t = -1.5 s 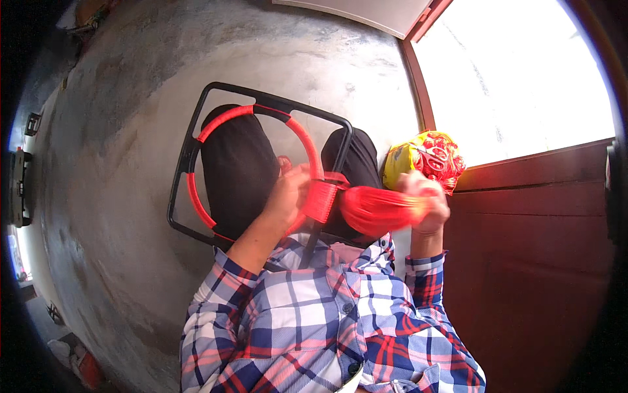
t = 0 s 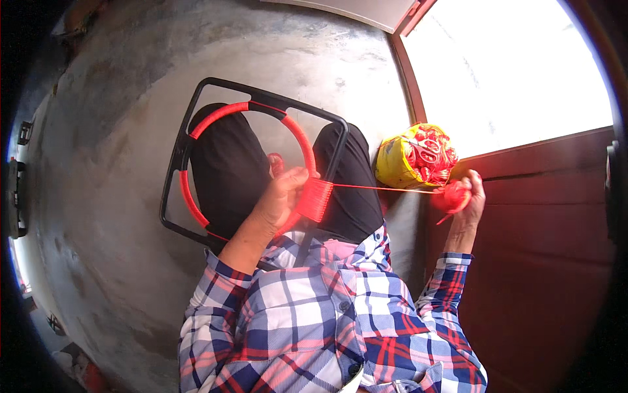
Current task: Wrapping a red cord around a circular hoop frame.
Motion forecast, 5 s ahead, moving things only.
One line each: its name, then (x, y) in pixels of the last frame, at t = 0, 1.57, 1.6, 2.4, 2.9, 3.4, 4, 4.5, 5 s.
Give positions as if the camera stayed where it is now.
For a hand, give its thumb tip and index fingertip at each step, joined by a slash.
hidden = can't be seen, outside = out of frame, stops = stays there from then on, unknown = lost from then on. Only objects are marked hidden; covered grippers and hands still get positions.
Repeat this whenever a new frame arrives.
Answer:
bundle of red cord: (452, 197) (342, 155) (347, 157) (385, 191) (365, 195) (370, 189) (368, 196) (397, 205) (353, 200)
left hand: (304, 172)/(306, 167) (284, 173)/(286, 164) (284, 170)/(285, 162) (293, 171)/(312, 159) (299, 178)/(313, 167) (301, 176)/(314, 168) (297, 179)/(299, 166) (296, 176)/(309, 165) (300, 175)/(308, 164)
right hand: (476, 174)/(472, 177) (366, 164)/(366, 158) (369, 172)/(369, 166) (379, 187)/(372, 164) (354, 187)/(356, 192) (380, 169)/(376, 174) (365, 179)/(366, 187) (403, 175)/(396, 173) (334, 194)/(338, 201)

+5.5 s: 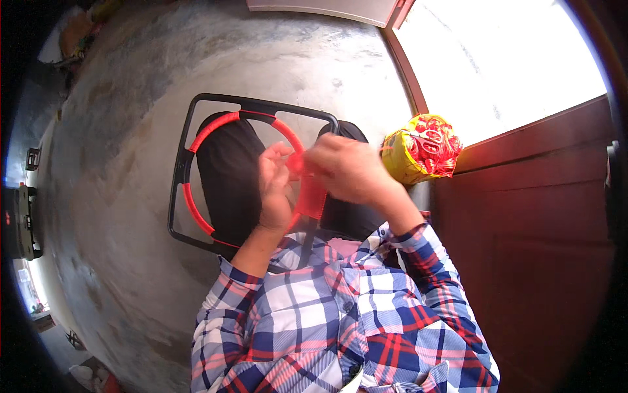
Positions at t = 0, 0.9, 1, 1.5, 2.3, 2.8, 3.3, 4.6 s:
black frame with red-wrapped hoop: (249, 177) (250, 181) (249, 180) (246, 182) (245, 181) (248, 180) (248, 180) (158, 158)
bundle of red cord: (299, 165) (298, 165) (326, 156) (392, 178) (359, 205) (356, 207) (438, 188) (338, 261)
left hand: (286, 169)/(289, 150) (302, 186)/(311, 168) (301, 183)/(310, 165) (300, 178)/(306, 162) (291, 171)/(301, 164) (318, 187)/(316, 172) (309, 181)/(316, 171) (154, 279)/(213, 212)
right hand: (325, 170)/(316, 153) (331, 180)/(331, 168) (354, 164)/(347, 160) (419, 177)/(399, 170) (346, 181)/(347, 173) (342, 192)/(341, 179) (457, 156)/(455, 158) (331, 293)/(320, 274)

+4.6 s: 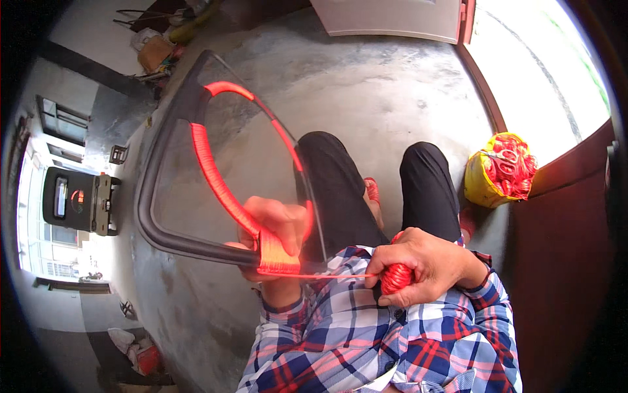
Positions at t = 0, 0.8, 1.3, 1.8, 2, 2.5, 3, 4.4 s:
black frame with red-wrapped hoop: (245, 167) (316, 194) (325, 196) (325, 196) (325, 195) (327, 191) (332, 194) (324, 197)
bundle of red cord: (396, 273) (486, 224) (433, 236) (403, 229) (388, 201) (404, 185) (427, 216) (420, 223)
left hand: (227, 258)/(288, 214) (363, 182)/(374, 186) (354, 182)/(380, 188) (355, 184)/(379, 186) (356, 189)/(360, 187) (360, 200)/(361, 188) (363, 183)/(387, 184) (365, 201)/(379, 185)
right hand: (384, 304)/(378, 284) (512, 186)/(506, 188) (443, 240)/(434, 218) (406, 204)/(407, 169) (407, 188)/(408, 166) (407, 191)/(409, 189) (437, 213)/(441, 209) (411, 208)/(414, 213)

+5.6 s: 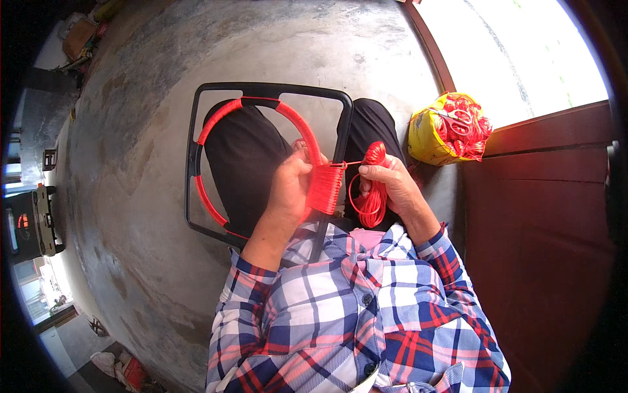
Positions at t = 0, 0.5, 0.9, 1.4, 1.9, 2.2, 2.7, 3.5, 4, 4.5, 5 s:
black frame with red-wrapped hoop: (261, 165) (262, 165) (263, 165) (264, 165) (264, 166) (265, 165) (265, 163) (265, 165) (267, 163) (264, 161) (244, 159)
bundle of red cord: (372, 187) (372, 187) (373, 187) (372, 187) (372, 188) (373, 187) (389, 187) (379, 188) (381, 188) (393, 187) (425, 183)
left hand: (306, 167)/(321, 145) (310, 169)/(325, 148) (311, 170)/(326, 148) (312, 172)/(327, 149) (312, 172)/(327, 149) (312, 171)/(327, 146) (315, 171)/(328, 148) (319, 158)/(332, 157) (317, 152)/(316, 149) (328, 151)/(335, 152) (291, 142)/(307, 157)
right hand: (363, 168)/(364, 172) (364, 167)/(365, 172) (364, 169)/(365, 172) (364, 168)/(365, 172) (364, 171)/(364, 174) (365, 170)/(365, 173) (402, 162)/(399, 168) (370, 178)/(375, 179) (373, 177)/(379, 180) (398, 164)/(397, 163) (445, 151)/(440, 160)

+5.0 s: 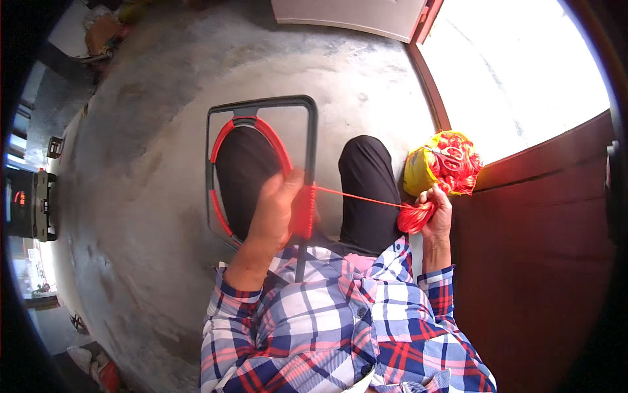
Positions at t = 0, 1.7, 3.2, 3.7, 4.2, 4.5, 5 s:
bundle of red cord: (417, 215) (363, 220) (369, 210) (488, 213) (376, 194) (361, 177) (371, 195)
left hand: (299, 168)/(313, 183) (307, 192)/(322, 179) (306, 196)/(324, 193) (299, 191)/(318, 183) (303, 186)/(320, 178) (304, 180)/(321, 174) (320, 196)/(321, 189)
right hand: (437, 185)/(432, 193) (346, 210)/(344, 208) (372, 188)/(373, 192) (512, 201)/(505, 206) (370, 195)/(370, 176) (356, 178)/(357, 160) (374, 167)/(365, 165)

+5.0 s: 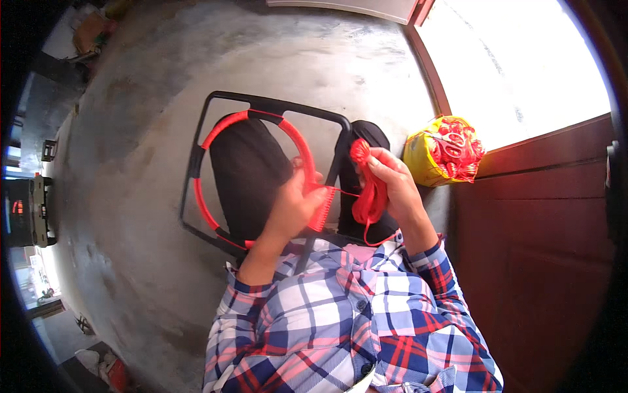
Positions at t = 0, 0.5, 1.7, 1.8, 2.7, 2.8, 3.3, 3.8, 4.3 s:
black frame with red-wrapped hoop: (257, 177) (150, 152) (241, 123) (259, 153) (263, 177) (263, 178) (254, 183) (264, 175) (251, 184)
bundle of red cord: (370, 185) (370, 202) (396, 192) (395, 193) (365, 215) (367, 214) (377, 213) (341, 148) (388, 191)
left hand: (318, 187)/(319, 180) (149, 261)/(200, 182) (303, 162)/(301, 184) (312, 163)/(311, 184) (320, 187)/(329, 186) (326, 191)/(332, 190) (316, 175)/(320, 170) (332, 180)/(339, 172) (312, 173)/(315, 165)
right hand: (372, 157)/(363, 155) (380, 171)/(365, 169) (414, 162)/(399, 160) (411, 165)/(396, 162) (350, 204)/(354, 205) (351, 202)/(356, 203) (380, 201)/(365, 189) (337, 159)/(341, 110) (384, 183)/(384, 174)

